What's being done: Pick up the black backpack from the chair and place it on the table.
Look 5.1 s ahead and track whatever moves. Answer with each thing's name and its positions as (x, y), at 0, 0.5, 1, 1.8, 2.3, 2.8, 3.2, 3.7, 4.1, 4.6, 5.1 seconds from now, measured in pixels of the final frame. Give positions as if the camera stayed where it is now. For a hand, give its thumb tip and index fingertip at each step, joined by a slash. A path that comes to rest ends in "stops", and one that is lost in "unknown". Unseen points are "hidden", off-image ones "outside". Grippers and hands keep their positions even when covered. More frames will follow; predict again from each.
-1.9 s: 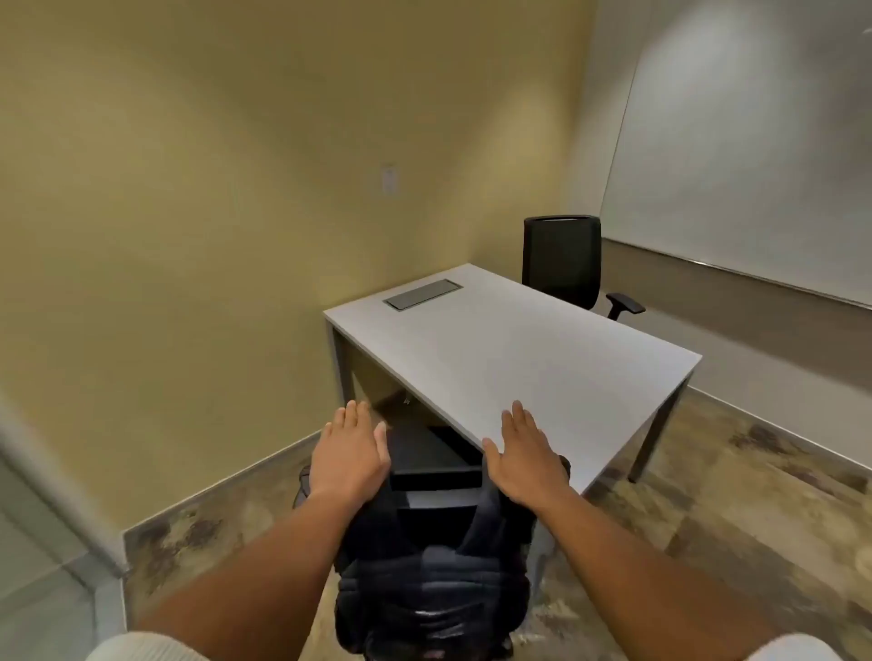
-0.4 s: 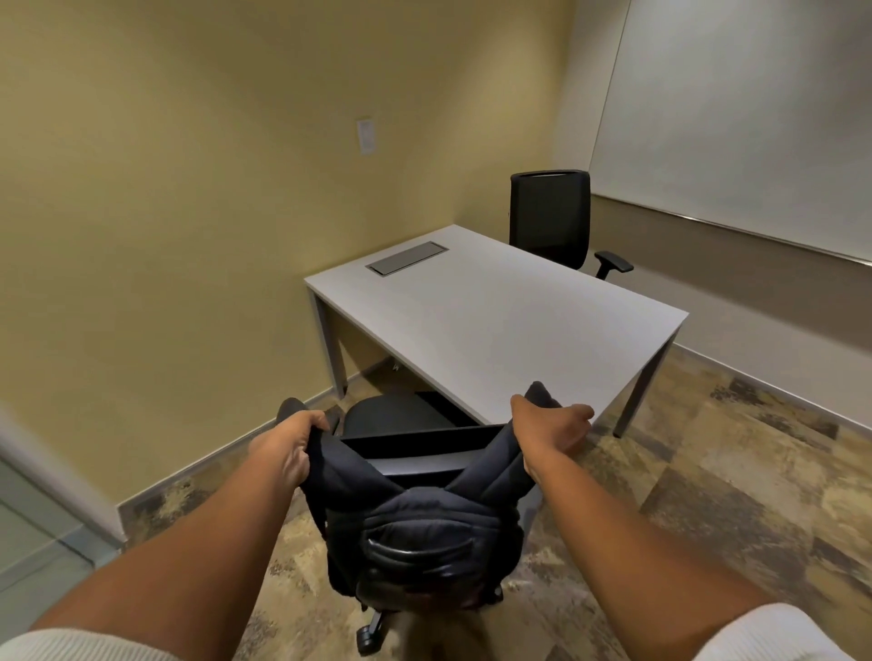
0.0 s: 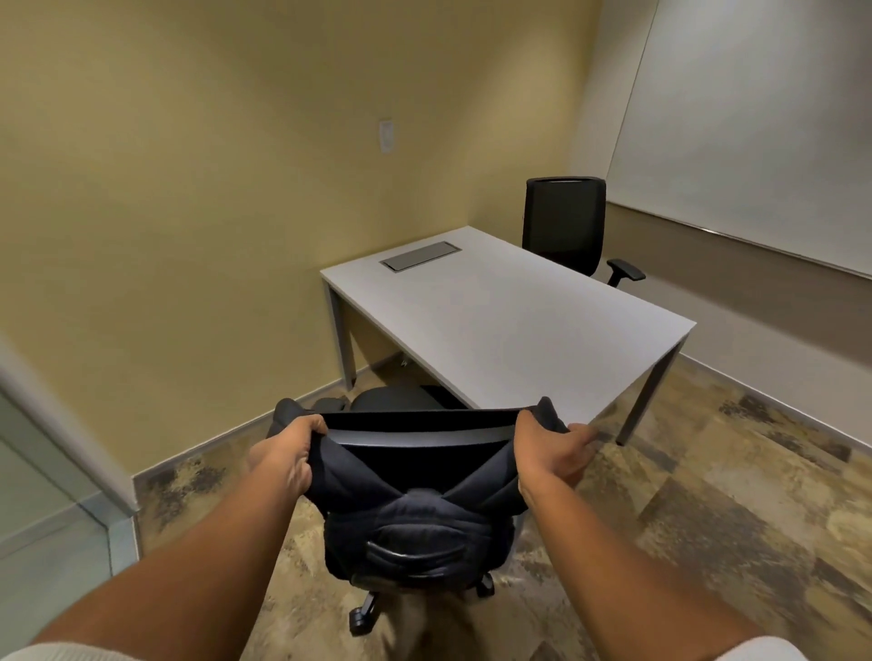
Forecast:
black backpack: (417, 542) (410, 645) outside (111, 487) (143, 365) (238, 291) (299, 247) (342, 222) (354, 219) (360, 237) (374, 242)
left hand: (321, 438)/(307, 442) (332, 510)/(299, 526) (203, 548)/(207, 577) outside (33, 208)/(42, 237) (187, 154)/(187, 168) (274, 130)/(273, 141) (340, 112)/(335, 116) (365, 118)/(357, 112) (372, 140)/(372, 138) (372, 152)/(384, 146)
right hand: (529, 415)/(563, 429) (492, 484)/(527, 483) (290, 567)/(331, 525) (97, 318)/(134, 315) (130, 213)/(158, 223) (226, 159)/(248, 167) (301, 132)/(304, 131) (343, 128)/(340, 125) (342, 137)/(348, 141) (347, 150)/(354, 155) (363, 172)/(361, 173)

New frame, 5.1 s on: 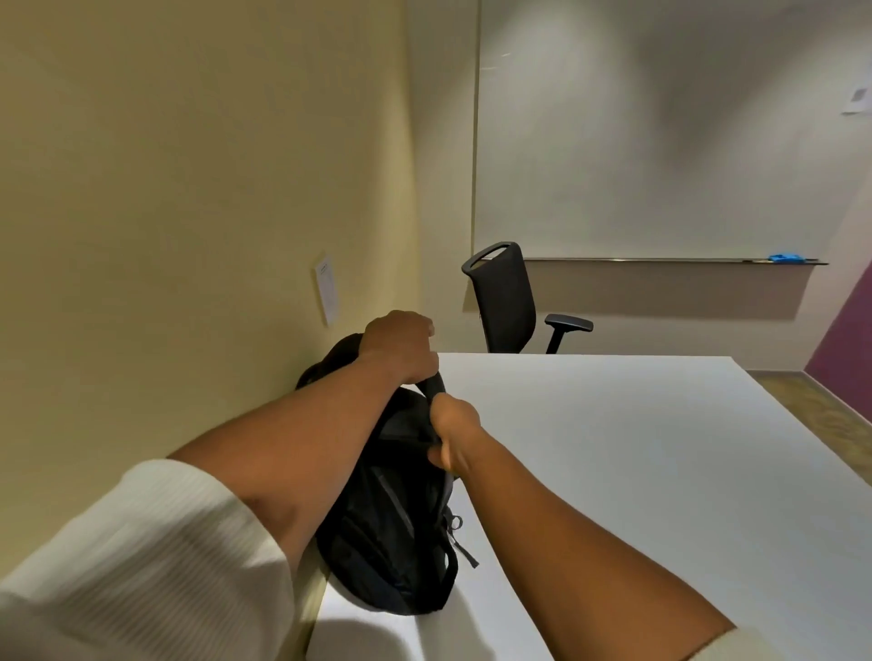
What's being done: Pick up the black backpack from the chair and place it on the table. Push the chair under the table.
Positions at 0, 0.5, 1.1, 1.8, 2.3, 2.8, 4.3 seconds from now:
black backpack: (386, 497) (380, 484) (354, 452) stops
left hand: (428, 352)/(431, 326) (484, 419)/(453, 378) (596, 602)/(526, 543) outside outside outside outside
right hand: (436, 409)/(424, 411) (516, 449)/(517, 426) (696, 592)/(669, 518) outside outside outside outside

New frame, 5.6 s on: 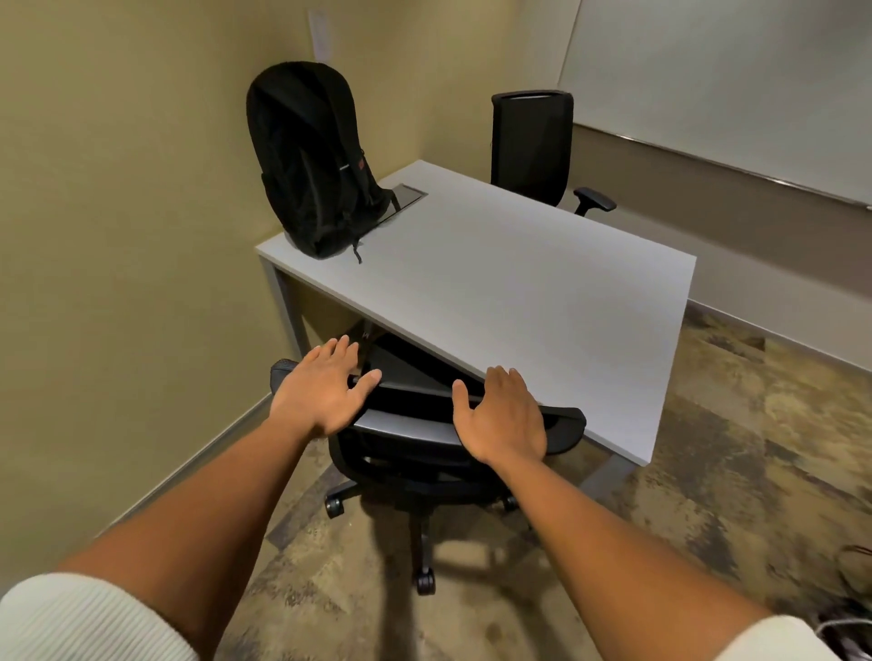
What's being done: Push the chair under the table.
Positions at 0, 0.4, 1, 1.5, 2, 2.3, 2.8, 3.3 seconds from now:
black office chair: (420, 447) (410, 429) (403, 415) (406, 404) (410, 381) (414, 376) (410, 369) (412, 365)
left hand: (376, 367)/(354, 336) (361, 337)/(344, 310) (325, 295)/(325, 271) (322, 268)/(326, 245) (334, 245)/(337, 225) (339, 239)/(340, 218) (337, 231)/(339, 210) (336, 227)/(341, 208)
right hand: (461, 383)/(495, 367) (439, 357)/(474, 350) (391, 325)/(437, 324) (379, 302)/(423, 305) (388, 277)/(429, 283) (394, 270)/(433, 275) (387, 260)/(426, 266) (386, 258)/(423, 259)

